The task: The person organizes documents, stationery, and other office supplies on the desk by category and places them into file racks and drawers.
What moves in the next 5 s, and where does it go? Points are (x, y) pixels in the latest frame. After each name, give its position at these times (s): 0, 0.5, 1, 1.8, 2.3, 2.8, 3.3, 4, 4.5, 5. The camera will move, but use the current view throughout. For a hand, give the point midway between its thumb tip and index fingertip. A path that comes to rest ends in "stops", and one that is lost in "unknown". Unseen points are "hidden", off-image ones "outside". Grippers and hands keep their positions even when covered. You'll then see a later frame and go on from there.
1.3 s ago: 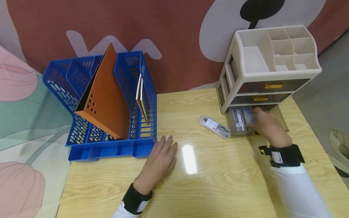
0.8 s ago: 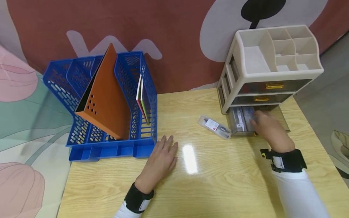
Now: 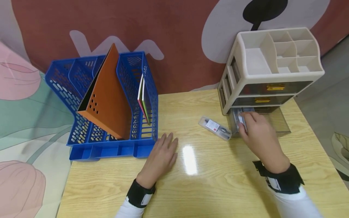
clear plastic compass case with white label: (215, 128) (215, 128) (212, 127) (206, 133) (198, 137) (196, 139) (195, 132) (200, 132) (207, 134) (225, 135)
right hand: (243, 119) (224, 126) (216, 129) (210, 132) (204, 136) (201, 138) (212, 129) (208, 129) (216, 129) (234, 127)

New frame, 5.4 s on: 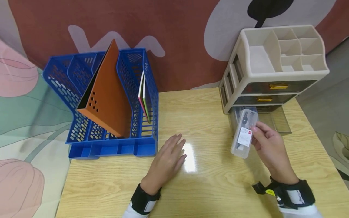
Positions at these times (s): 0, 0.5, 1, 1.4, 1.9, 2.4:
clear plastic compass case with white label: (244, 133) (265, 134) (279, 129) (275, 124) (272, 120) hidden
left hand: (186, 148) (178, 151) (176, 153) stops
right hand: (253, 123) (271, 121) (280, 116) (279, 112) (277, 108) unknown

